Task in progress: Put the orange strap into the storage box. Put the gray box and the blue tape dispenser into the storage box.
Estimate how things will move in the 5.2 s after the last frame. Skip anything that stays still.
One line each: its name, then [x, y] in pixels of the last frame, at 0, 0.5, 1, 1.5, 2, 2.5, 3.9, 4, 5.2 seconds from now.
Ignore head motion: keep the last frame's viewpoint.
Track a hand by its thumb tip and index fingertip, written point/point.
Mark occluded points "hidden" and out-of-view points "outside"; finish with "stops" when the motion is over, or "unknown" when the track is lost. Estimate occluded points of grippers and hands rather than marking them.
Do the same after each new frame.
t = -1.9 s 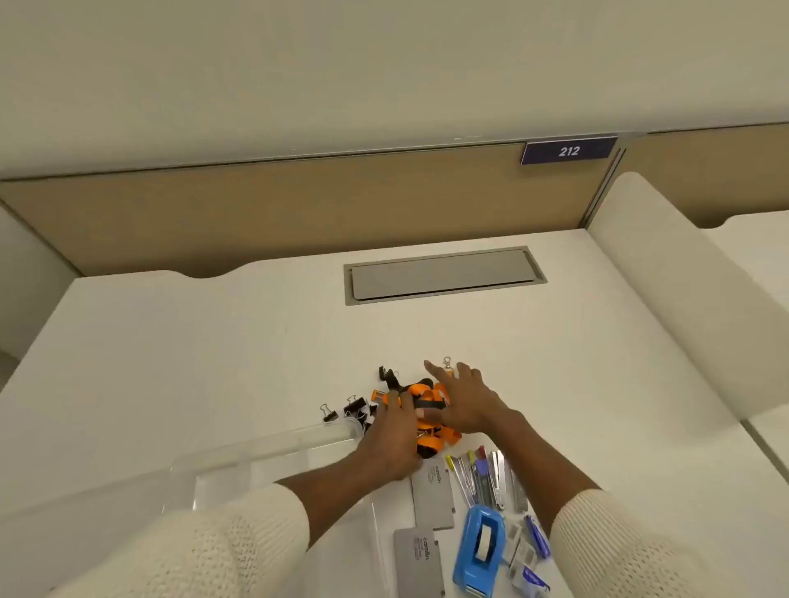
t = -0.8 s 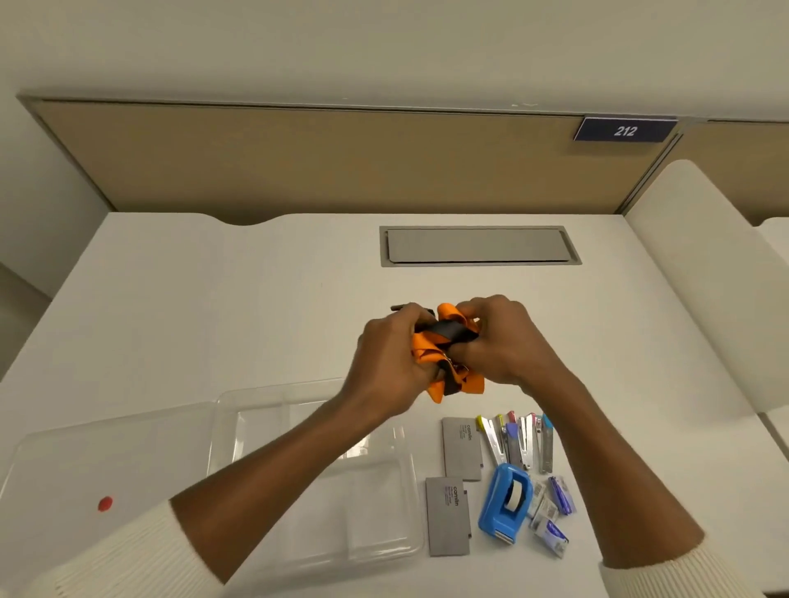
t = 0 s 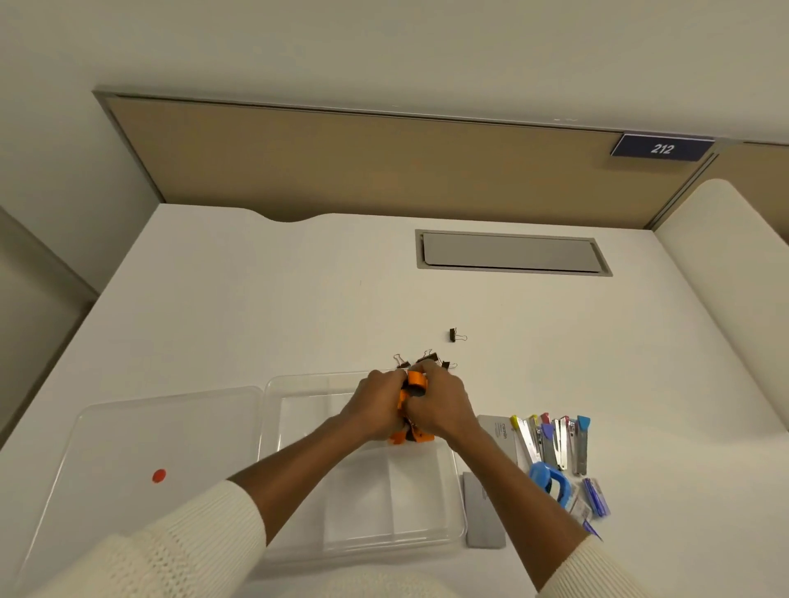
flat gray boxes: [486, 496] [486, 496] [486, 496] [486, 496] [486, 496] [486, 496] [506, 468] [509, 466] [361, 412]
blue tape dispenser: [551, 483] [551, 483] [551, 483] [551, 483] [551, 483] [551, 483] [543, 494] [542, 494] [410, 476]
left hand: [405, 415]/[406, 396] [398, 392]/[391, 370] [408, 401]/[409, 390] [396, 416]/[411, 394] [406, 418]/[411, 394] [502, 509]/[497, 443] [515, 471]/[503, 414] [516, 466]/[503, 418] [370, 415]/[370, 384]
right hand: [412, 400]/[409, 380] [422, 410]/[418, 385] [437, 419]/[418, 402] [427, 432]/[411, 406] [430, 430]/[420, 420] [551, 481]/[576, 472] [524, 508]/[566, 484] [520, 507]/[563, 484] [405, 496]/[421, 449]

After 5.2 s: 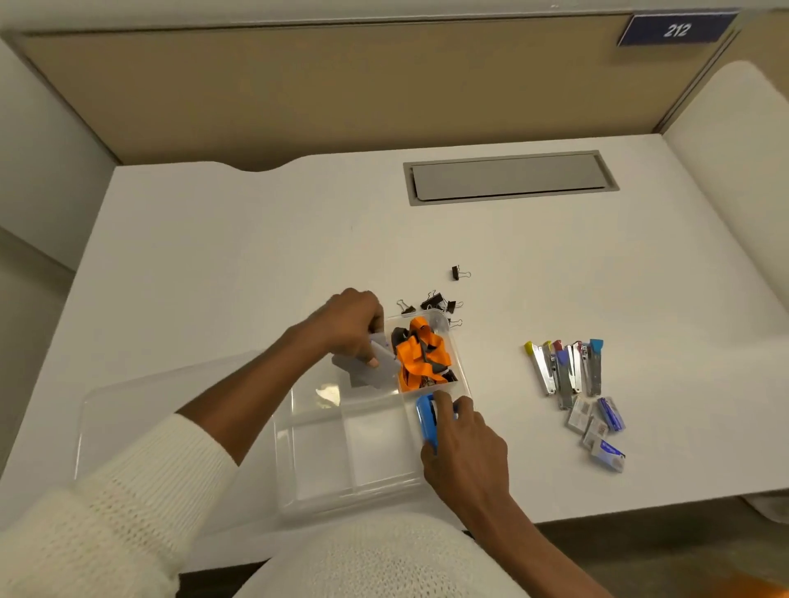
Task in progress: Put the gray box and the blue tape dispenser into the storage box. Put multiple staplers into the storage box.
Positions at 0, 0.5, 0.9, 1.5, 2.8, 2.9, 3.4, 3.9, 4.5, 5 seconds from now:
flat gray boxes: [371, 364] [371, 374] [373, 372] [367, 375] hidden hidden [357, 372] stops
blue tape dispenser: [428, 418] [424, 419] [423, 418] [424, 418] [425, 415] [443, 434] stops
yellow and purple staplers: [550, 369] [550, 369] [550, 369] [550, 369] [550, 369] [550, 369] [550, 369] [555, 350] [551, 334] [554, 329]
pink and blue staplers: [584, 366] [584, 366] [584, 366] [584, 366] [584, 366] [584, 366] [584, 366] [588, 353] [585, 343] [594, 353]
left hand: [380, 365]/[376, 335] [366, 366]/[374, 332] [363, 355]/[360, 341] [375, 346]/[376, 341] [381, 380]/[377, 359] [410, 377]/[403, 361] [564, 381]/[522, 358] [567, 380]/[525, 343] [543, 356]/[530, 329] [550, 359]/[533, 329]
right hand: [426, 438]/[436, 391] [426, 444]/[431, 401] [426, 441]/[433, 400] [422, 448]/[431, 404] [432, 444]/[442, 402] [454, 417]/[469, 395] [594, 372]/[632, 353] [575, 362]/[604, 331] [579, 356]/[590, 336] [582, 342]/[597, 332]

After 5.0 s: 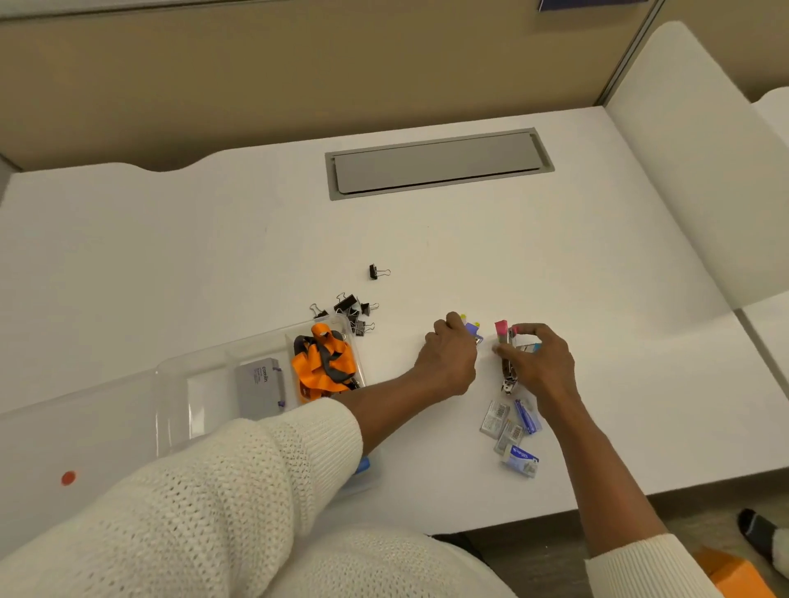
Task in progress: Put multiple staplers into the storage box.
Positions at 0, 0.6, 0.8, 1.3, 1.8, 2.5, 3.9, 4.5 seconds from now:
yellow and purple staplers: [470, 329] [320, 371] [235, 418] [185, 445] [188, 454] [201, 451] [200, 443] [238, 456]
pink and blue staplers: [508, 354] [424, 384] [336, 424] [264, 446] [266, 448] [273, 454] [291, 445] [291, 445]
left hand: [466, 361]/[450, 330] [336, 378]/[321, 370] [249, 414]/[240, 411] [189, 452]/[180, 444] [183, 468]/[176, 455] [197, 467]/[187, 454] [198, 437]/[195, 445] [236, 454]/[244, 450]
right hand: [495, 343]/[511, 331] [408, 379]/[415, 352] [314, 420]/[324, 388] [244, 464]/[264, 421] [249, 469]/[264, 429] [256, 471]/[271, 427] [246, 465]/[261, 430] [219, 469]/[241, 432]

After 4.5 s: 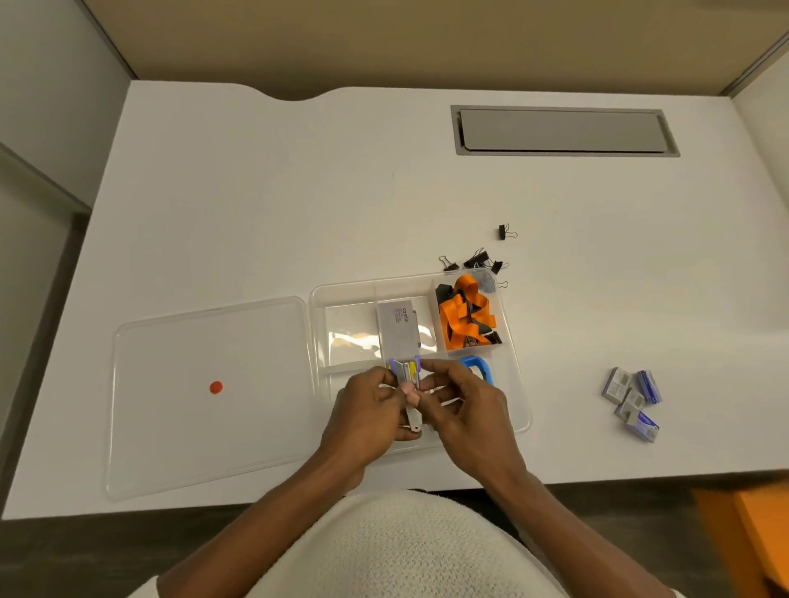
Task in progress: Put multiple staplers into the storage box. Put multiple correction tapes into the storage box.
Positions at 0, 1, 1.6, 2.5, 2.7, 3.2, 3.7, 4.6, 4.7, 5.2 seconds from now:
small white correction tape box: [618, 383] [618, 383] [618, 383] [622, 391] [635, 394] [643, 399] [639, 377] [469, 361] [446, 359] [343, 350]
white and blue correction tape boxes: [639, 418] [639, 418] [639, 418] [650, 423] [660, 421] [698, 420] [688, 334] [562, 319] [537, 332] [385, 333]
small blue correction tape box: [647, 387] [647, 387] [653, 385] [662, 381] [689, 341] [689, 341] [699, 333] [574, 317] [549, 328] [387, 326]
left hand: [410, 382]/[413, 380] [390, 372]/[375, 359] [490, 371]/[477, 351] [620, 402]/[646, 375] [601, 382]/[621, 374] [629, 396]/[635, 376] [646, 390]/[631, 371] [358, 334]/[345, 333] [364, 336]/[341, 336] [307, 345]/[304, 359]
right hand: [412, 391]/[422, 362] [419, 404]/[440, 388] [601, 415]/[648, 380] [619, 420]/[648, 403] [628, 419]/[657, 403] [667, 413]/[699, 407] [670, 341]/[680, 322] [544, 338]/[557, 323] [519, 352]/[529, 330] [371, 353]/[370, 310]

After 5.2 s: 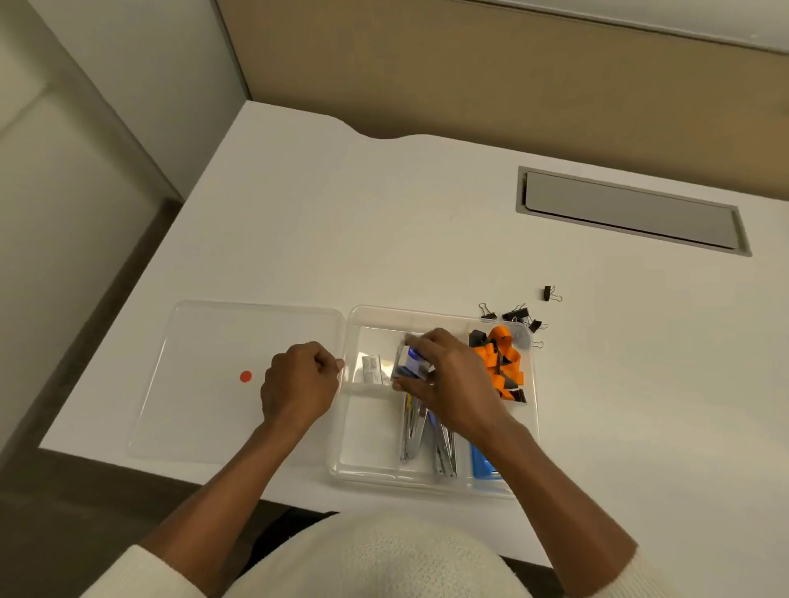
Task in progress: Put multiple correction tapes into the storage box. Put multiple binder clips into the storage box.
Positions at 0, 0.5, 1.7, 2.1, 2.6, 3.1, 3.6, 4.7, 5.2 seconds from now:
white and blue correction tape boxes: [413, 363] [370, 358] [364, 358] [363, 369] stops
small blue correction tape box: [417, 356] [367, 353] [363, 348] hidden hidden hidden hidden hidden hidden
bunch of black binder clips: [510, 314] [510, 314] [510, 314] [510, 314] [510, 314] [521, 314] [500, 299] [487, 293] [483, 295]
bunch of black binder clips: [535, 325] [535, 325] [535, 325] [535, 325] [535, 325] [535, 325] [535, 325] [513, 302] [521, 301]
left hand: [338, 357]/[332, 369] [340, 355]/[332, 373] [342, 353]/[335, 371] [341, 355]/[338, 376] [445, 308]/[429, 300] [542, 326]/[505, 288] [504, 294]/[497, 280] [484, 316]/[490, 284] [475, 300]/[484, 295]
right hand: [395, 378]/[404, 338] [367, 369]/[367, 350] [372, 347]/[380, 327] [370, 358]/[379, 339] [549, 329]/[578, 287] [524, 349]/[546, 282] [525, 322]/[547, 276] [504, 314]/[511, 285] [519, 313]/[523, 296]

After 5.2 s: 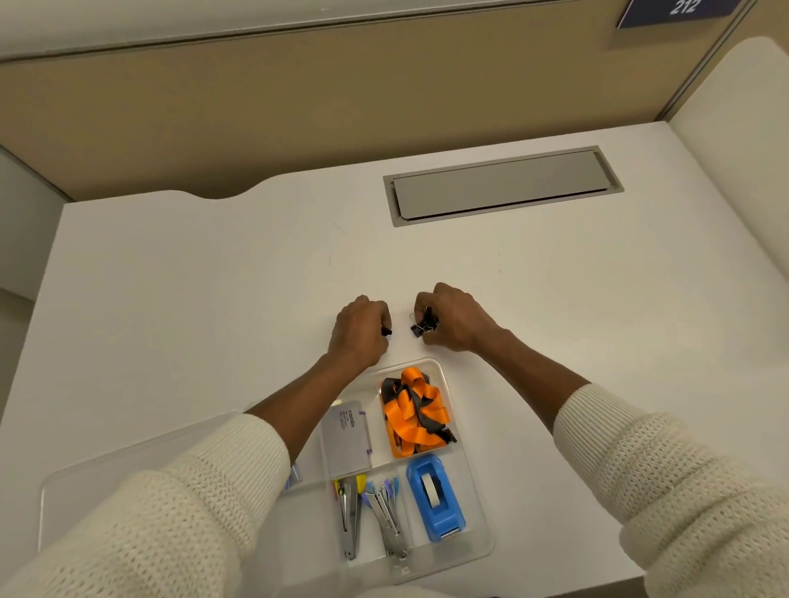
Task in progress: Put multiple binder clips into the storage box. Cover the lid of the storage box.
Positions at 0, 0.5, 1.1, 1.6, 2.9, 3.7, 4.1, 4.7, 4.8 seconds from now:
bunch of black binder clips: [386, 330] [378, 324] [274, 410] [293, 530] hidden [295, 549] stops
bunch of black binder clips: [424, 323] [428, 320] [387, 343] [308, 517] hidden [306, 564] stops
clear lid with red dot: [105, 478] [105, 478] [105, 478] [105, 478] [105, 478] [111, 555] [48, 578] [283, 494] [320, 494]
left hand: [378, 341]/[385, 332] [364, 334]/[377, 327] [277, 432]/[277, 414] [280, 548]/[282, 523] [146, 566]/[131, 585] [62, 563]/outside outside [233, 529]/[177, 507] [270, 533]/[217, 501]
right hand: [425, 338]/[423, 320] [426, 338]/[421, 325] [375, 364]/[369, 348] [289, 539]/[287, 514] outside/[175, 575] outside/[167, 525] outside/[101, 531] [310, 515]/[357, 446] [349, 518]/[397, 448]

